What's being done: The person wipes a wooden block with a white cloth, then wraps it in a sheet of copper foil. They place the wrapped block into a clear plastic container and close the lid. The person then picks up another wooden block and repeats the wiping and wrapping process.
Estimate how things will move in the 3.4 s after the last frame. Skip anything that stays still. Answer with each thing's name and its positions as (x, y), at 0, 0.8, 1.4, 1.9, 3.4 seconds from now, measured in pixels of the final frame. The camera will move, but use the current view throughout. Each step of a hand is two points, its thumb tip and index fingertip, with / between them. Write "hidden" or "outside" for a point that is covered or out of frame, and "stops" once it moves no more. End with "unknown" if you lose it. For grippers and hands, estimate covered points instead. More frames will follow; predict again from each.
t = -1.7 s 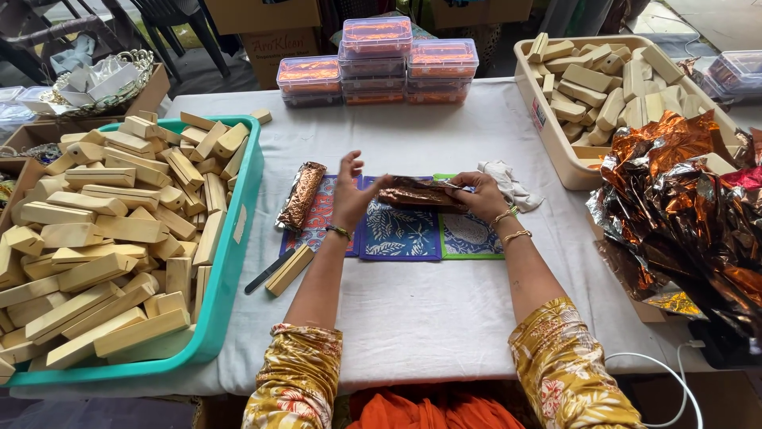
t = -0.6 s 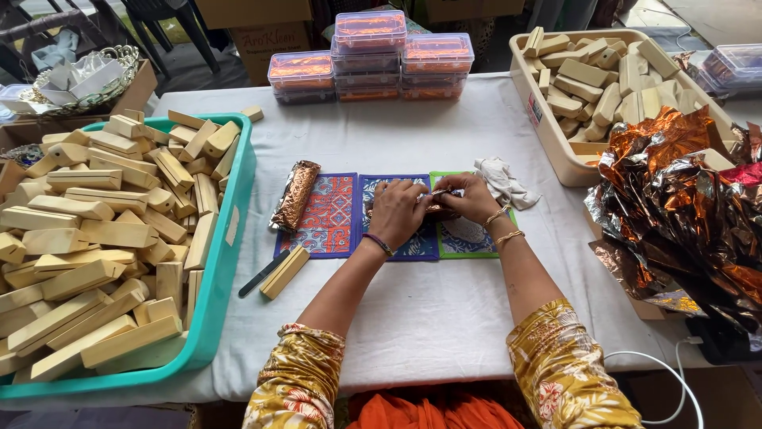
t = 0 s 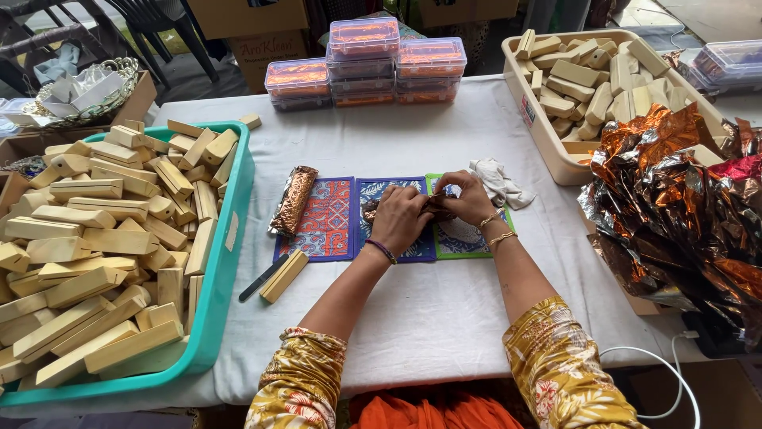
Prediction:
left hand: (431, 216)/(425, 203) (401, 183)/(393, 170) (350, 176)/(351, 168) (363, 190)/(353, 184) (414, 225)/(407, 179)
right hand: (437, 198)/(439, 193) (433, 216)/(430, 203) (431, 205)/(431, 195) (432, 201)/(432, 191) (416, 231)/(408, 174)

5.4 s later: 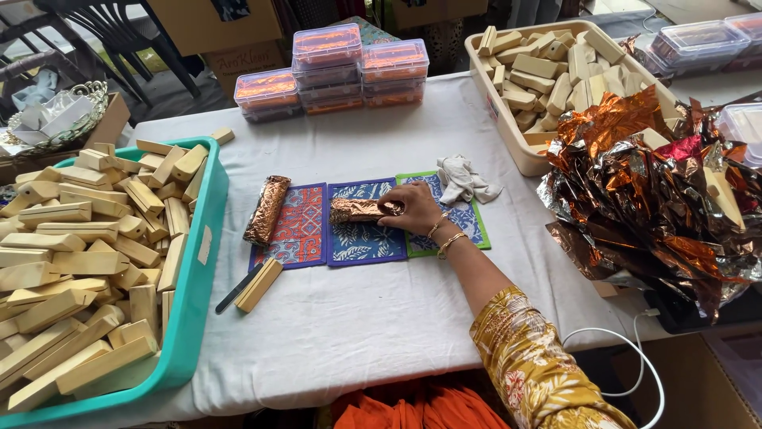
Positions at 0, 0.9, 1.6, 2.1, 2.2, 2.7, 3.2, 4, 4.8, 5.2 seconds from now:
copper foil-wrapped block: (367, 210) (430, 146) (434, 146) (421, 148) (418, 149) (368, 208) (363, 231) (378, 221) stops
clear plastic container with hinged lid: hidden (369, 224) (391, 229) (401, 230) (403, 242) (368, 227) (372, 223) (376, 214) stops
right hand: (379, 225)/(379, 206) (434, 164)/(445, 159) (436, 163)/(450, 161) (428, 167)/(441, 163) (426, 169)/(439, 164) (392, 216)/(399, 204) (377, 242)/(385, 228) (396, 241)/(389, 209) (400, 192)/(405, 190) (402, 194)/(408, 192)

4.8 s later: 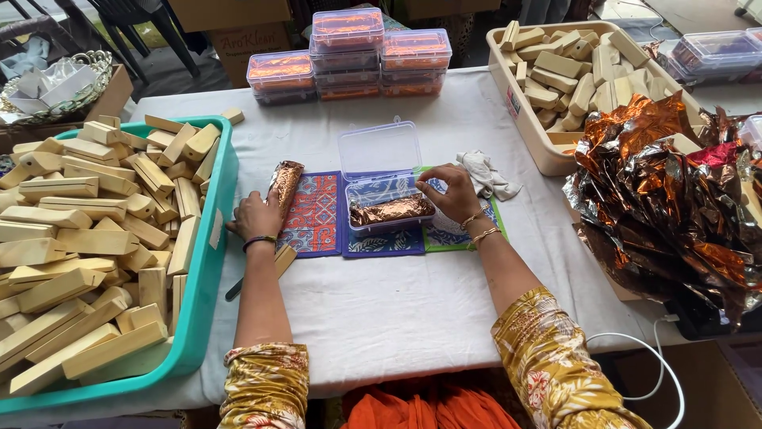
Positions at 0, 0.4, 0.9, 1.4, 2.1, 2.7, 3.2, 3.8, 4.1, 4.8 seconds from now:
copper foil-wrapped block: (391, 211) (391, 211) (391, 211) (391, 211) (391, 211) (391, 211) (391, 211) (391, 211) (391, 211) (393, 187)
copper foil-wrapped block: (282, 191) (286, 192) (286, 190) (384, 190) (396, 194) (398, 195) (398, 195) (398, 195) (398, 195) (393, 172)
clear plastic container with hinged lid: (388, 204) (390, 204) (388, 203) (392, 204) (392, 204) (392, 204) (398, 200) (399, 201) (401, 199) (401, 179)
left hand: (274, 193)/(262, 199) (300, 195)/(273, 200) (295, 204)/(271, 200) (373, 204)/(363, 187) (383, 200)/(379, 190) (352, 172)/(344, 175) (385, 223)/(386, 183) (382, 243)/(390, 191) (382, 240)/(393, 188) (381, 202)/(383, 173)
right hand: (415, 186)/(419, 184) (416, 188)/(422, 186) (414, 192)/(421, 185) (428, 167)/(429, 152) (412, 185)/(412, 182) (421, 173)/(426, 166) (437, 175)/(423, 155) (422, 231)/(406, 199) (424, 230)/(406, 198) (418, 195)/(426, 163)

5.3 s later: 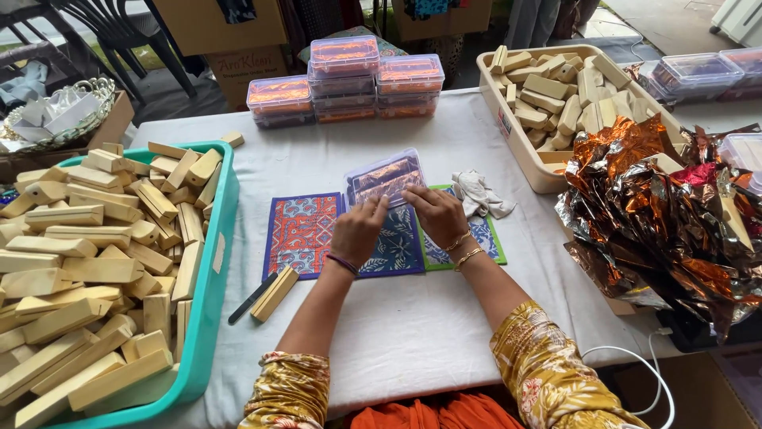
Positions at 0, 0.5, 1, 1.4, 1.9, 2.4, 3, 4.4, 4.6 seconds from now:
clear plastic container with hinged lid: (386, 181) (293, 122) (242, 83) (267, 77) stops
wooden block: hidden hidden hidden hidden hidden hidden hidden (392, 238) (397, 215)
left hand: (378, 211)/(383, 195) (298, 157)/(291, 140) (249, 101)/(249, 93) (274, 111)/(262, 86) (295, 129)/(275, 96) (171, 158)/(143, 155) (178, 192)/(165, 176) (307, 216)/(289, 196) (171, 252)/(152, 235)
right hand: (413, 204)/(404, 191) (393, 227)/(379, 201) (390, 233)/(377, 220) (386, 238)/(377, 221) (387, 243)/(377, 226) (384, 236)/(376, 219) (382, 234)/(376, 218) (390, 250)/(378, 219) (394, 233)/(390, 208)

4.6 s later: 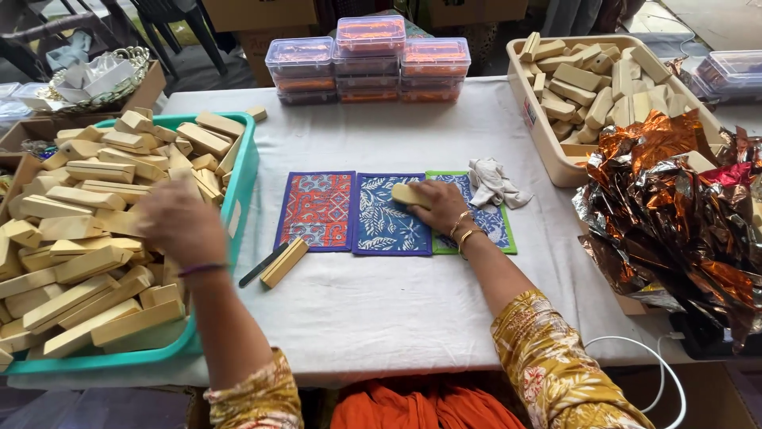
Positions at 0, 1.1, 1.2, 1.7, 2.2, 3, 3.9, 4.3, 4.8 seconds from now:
white cloth: (495, 184) (495, 184) (495, 184) (495, 184) (495, 184) (495, 184) (480, 171) (476, 171) (387, 185)
wooden block: (413, 195) (416, 195) (417, 194) (415, 193) (415, 192) (400, 195) (392, 208) stops
wooden block: hidden (262, 189) (314, 197) (297, 215) (283, 229) (350, 180) (326, 252) (350, 205) (386, 216)
left hand: (197, 204)/(181, 186) (231, 176)/(232, 163) (291, 181)/(300, 179) (302, 217)/(297, 208) (293, 244)/(298, 230) (351, 186)/(342, 189) (344, 241)/(333, 232) (357, 183)/(358, 178) (373, 184)/(386, 179)
right hand: (408, 213)/(407, 188) (414, 207)/(414, 184) (414, 207)/(414, 183) (413, 206)/(413, 183) (412, 204)/(414, 182) (404, 198)/(412, 161) (472, 180)/(471, 169) (472, 177)/(473, 168) (385, 193)/(380, 181)

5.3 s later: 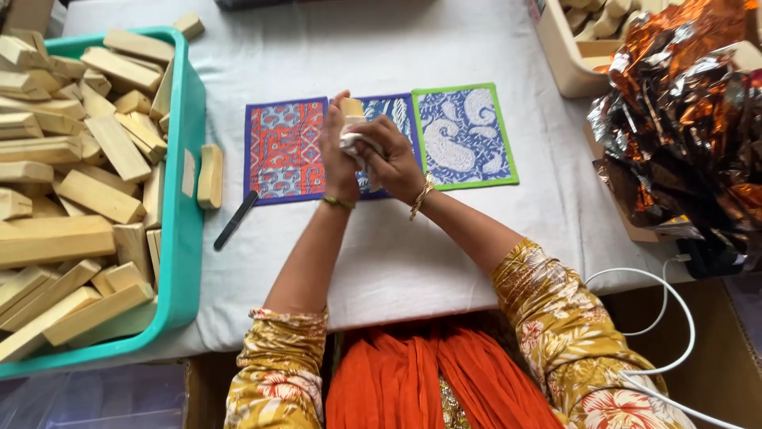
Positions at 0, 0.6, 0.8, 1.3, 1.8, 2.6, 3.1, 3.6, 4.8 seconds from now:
white cloth: (357, 143) (350, 138) (387, 114) (372, 125) (363, 137) (369, 156) (421, 113) (364, 154) (372, 146)
wooden block: (354, 125) (337, 117) (378, 125) (368, 114) (348, 122) (347, 155) (414, 120) (342, 118) (365, 119)
left hand: (329, 111)/(345, 96) (322, 117)/(329, 93) (366, 123)/(366, 99) (355, 120)/(370, 119) (344, 122)/(336, 97) (290, 119)/(315, 114) (409, 147)/(406, 130) (345, 119)/(345, 114) (359, 126)/(352, 99)
right hand: (357, 145)/(349, 134) (350, 150)/(344, 133) (383, 120)/(382, 102) (370, 137)/(373, 98) (359, 144)/(355, 126) (360, 146)/(362, 127) (432, 96)/(421, 90) (366, 143)/(360, 132) (372, 137)/(369, 131)

